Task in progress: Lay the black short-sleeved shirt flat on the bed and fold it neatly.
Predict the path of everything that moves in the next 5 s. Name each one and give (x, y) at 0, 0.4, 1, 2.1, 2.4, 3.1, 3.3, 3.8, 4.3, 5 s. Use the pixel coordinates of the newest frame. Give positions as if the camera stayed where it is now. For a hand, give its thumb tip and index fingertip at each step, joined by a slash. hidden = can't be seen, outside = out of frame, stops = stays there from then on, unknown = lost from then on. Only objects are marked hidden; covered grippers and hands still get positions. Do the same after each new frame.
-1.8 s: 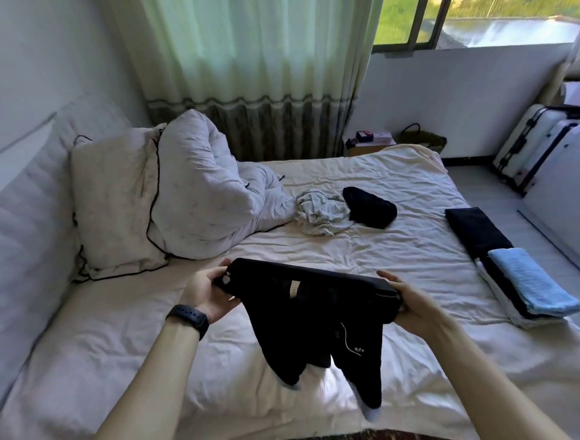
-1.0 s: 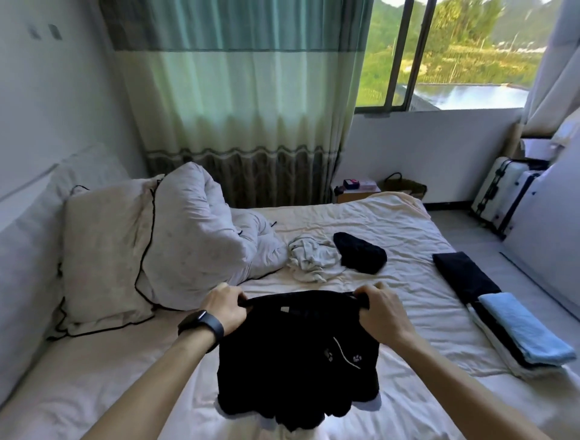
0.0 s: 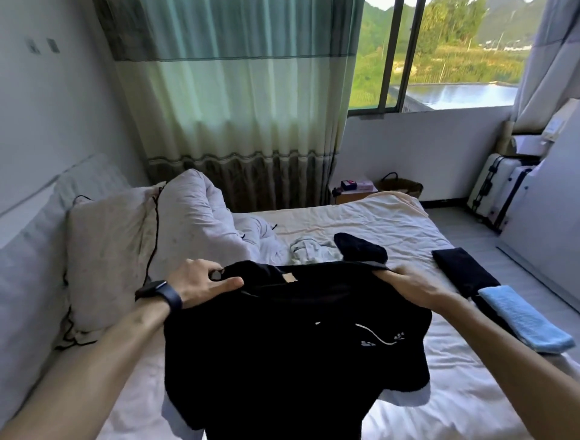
black short-sleeved shirt: (292, 354) (287, 407) outside outside outside (285, 346) (288, 352) (288, 362) (295, 382) (296, 390)
left hand: (244, 277)/(213, 285) (202, 321)/(203, 322) outside/(209, 429) (219, 424)/(240, 408) (205, 373)/(218, 362) (243, 288)/(246, 279) (267, 325)/(263, 311) outside outside outside
right hand: (372, 268)/(382, 293) (387, 317)/(389, 333) (460, 360)/(469, 366) outside (420, 389)/(418, 386) (331, 284)/(332, 277) (317, 331)/(325, 319) outside outside outside

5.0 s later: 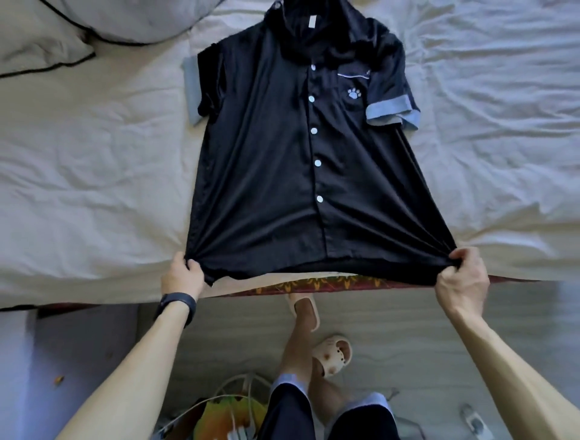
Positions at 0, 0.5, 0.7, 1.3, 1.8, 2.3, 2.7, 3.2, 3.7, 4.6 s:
black short-sleeved shirt: (313, 150) (311, 163) (312, 171) (312, 167) (308, 147) (318, 116) (330, 118) (371, 114) (386, 105) (405, 100)
left hand: (188, 261)/(191, 263) (203, 274)/(191, 281) (185, 284)/(187, 291) (180, 292)/(172, 284) (327, 185)/(321, 156) (337, 156)/(332, 139) (372, 104)/(364, 86) (415, 62)/(407, 53) (451, 44)/(437, 41) (491, 33)/(489, 35)
right hand: (457, 273)/(452, 257) (446, 294)/(445, 276) (467, 303)/(459, 285) (435, 289)/(437, 278) (341, 193)/(344, 170) (390, 112)/(424, 103) (493, 53)/(486, 58) (455, 72)/(452, 104) (453, 72)/(457, 92) (485, 81)/(484, 95)

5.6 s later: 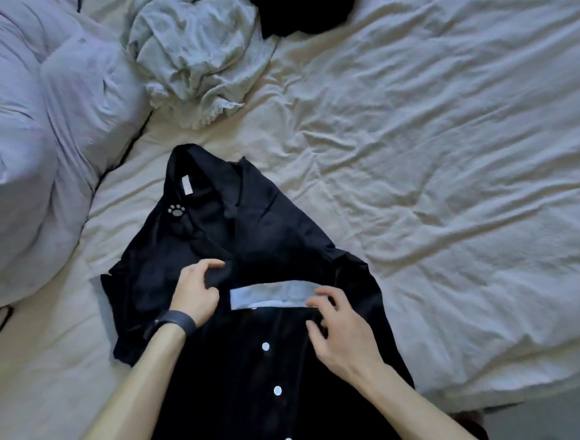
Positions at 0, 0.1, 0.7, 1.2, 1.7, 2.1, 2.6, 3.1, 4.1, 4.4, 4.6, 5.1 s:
black short-sleeved shirt: (263, 331) (263, 331) (265, 323) (267, 314) (262, 332) (244, 318) (239, 326) (225, 345) (161, 382) (149, 395) (188, 379) (202, 360)
left hand: (212, 290)/(233, 268) (219, 266)/(223, 244) (268, 203)/(259, 194) (272, 166)/(256, 161) (248, 236)/(247, 227) (289, 240)/(271, 227) (298, 263)/(265, 240) (119, 347)/(97, 358) (85, 357)/(78, 359) (131, 368)/(133, 365) (173, 387)/(169, 353) (138, 347)/(144, 342)
right hand: (306, 323)/(305, 310) (315, 300)/(324, 293) (320, 246)/(334, 262) (317, 245)/(330, 264) (304, 289)/(312, 291) (311, 224)/(313, 233) (272, 224)/(262, 197) (165, 299)/(161, 273) (70, 312)/(55, 319) (155, 300)/(125, 306) (188, 282)/(173, 270) (111, 270)/(115, 267)

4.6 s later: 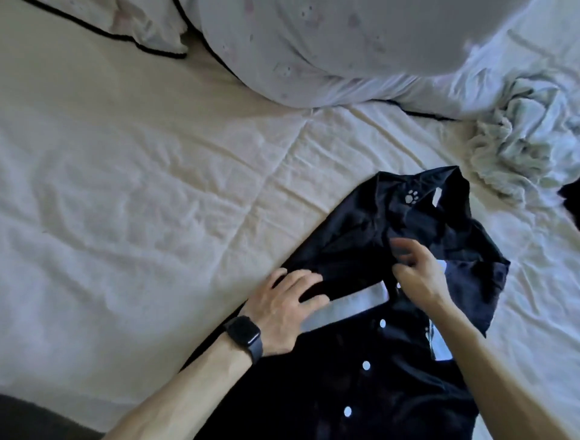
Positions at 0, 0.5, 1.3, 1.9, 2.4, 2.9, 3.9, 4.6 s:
black short-sleeved shirt: (349, 349) (348, 337) (341, 334) (370, 336) (383, 315) (382, 315) (383, 337) (366, 345)
left hand: (291, 325)/(320, 297) (277, 250)/(276, 249) (304, 225)/(301, 201) (347, 220)/(352, 186) (435, 204)/(426, 172) (413, 173)/(400, 177) (390, 240)/(399, 212) (215, 408)/(163, 391)
right hand: (396, 269)/(388, 243) (340, 176)/(344, 177) (352, 241)/(370, 231) (363, 286)/(393, 267) (456, 204)/(480, 201) (467, 220)/(468, 224) (462, 289)/(475, 274) outside

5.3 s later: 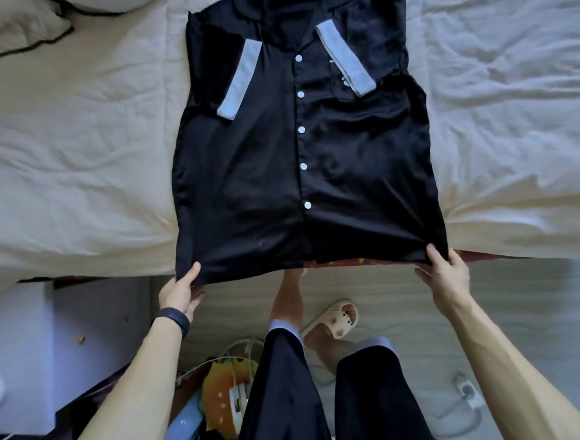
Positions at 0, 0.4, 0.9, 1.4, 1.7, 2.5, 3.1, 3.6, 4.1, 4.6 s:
black short-sleeved shirt: (304, 136) (299, 141) (296, 137) (293, 140) (293, 143) (292, 214) (284, 106) (297, 92) (300, 96) (299, 91)
left hand: (200, 264)/(196, 266) (187, 270)/(185, 272) (191, 269)/(188, 270) (179, 270)/(177, 270) (174, 277)/(174, 281) (122, 342)/(117, 339) (125, 104)/(125, 109) (207, 46)/(182, 32) (246, 50)/(239, 34) (234, 106)/(241, 92)
right hand: (428, 246)/(426, 248) (417, 251)/(420, 253) (416, 240)/(424, 238) (424, 249)/(425, 251) (436, 256)/(436, 259) (510, 338)/(524, 344) (471, 83)/(475, 84) (403, 26)/(424, 24) (361, 41)/(370, 19) (371, 79)/(374, 69)

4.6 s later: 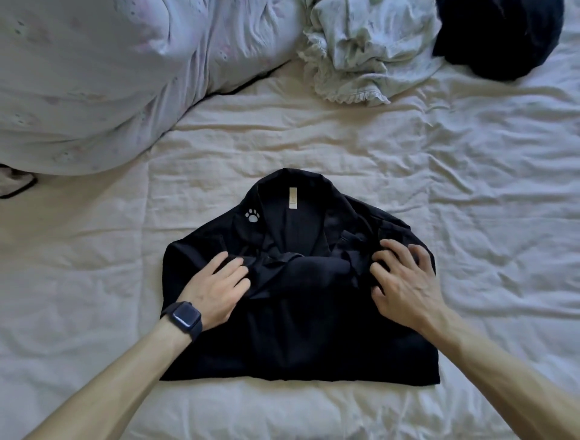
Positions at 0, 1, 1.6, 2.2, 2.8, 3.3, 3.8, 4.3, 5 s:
black short-sleeved shirt: (299, 295) (296, 300) (296, 284) (300, 283) (303, 286) (296, 284) (296, 285) (294, 281) (298, 283)
left hand: (223, 305)/(232, 289) (275, 272)/(273, 249) (258, 200)/(279, 175) (209, 230)/(204, 221) (218, 235)/(207, 236) (195, 207)/(202, 230) (198, 224)/(202, 248) (165, 202)/(160, 195) (226, 199)/(224, 194)
right hand: (379, 289)/(382, 276) (331, 236)/(328, 227) (332, 203)/(323, 178) (396, 225)/(405, 227) (384, 229)/(394, 217) (403, 208)/(401, 222) (387, 243)/(400, 240) (436, 195)/(441, 195) (349, 208)/(353, 198)

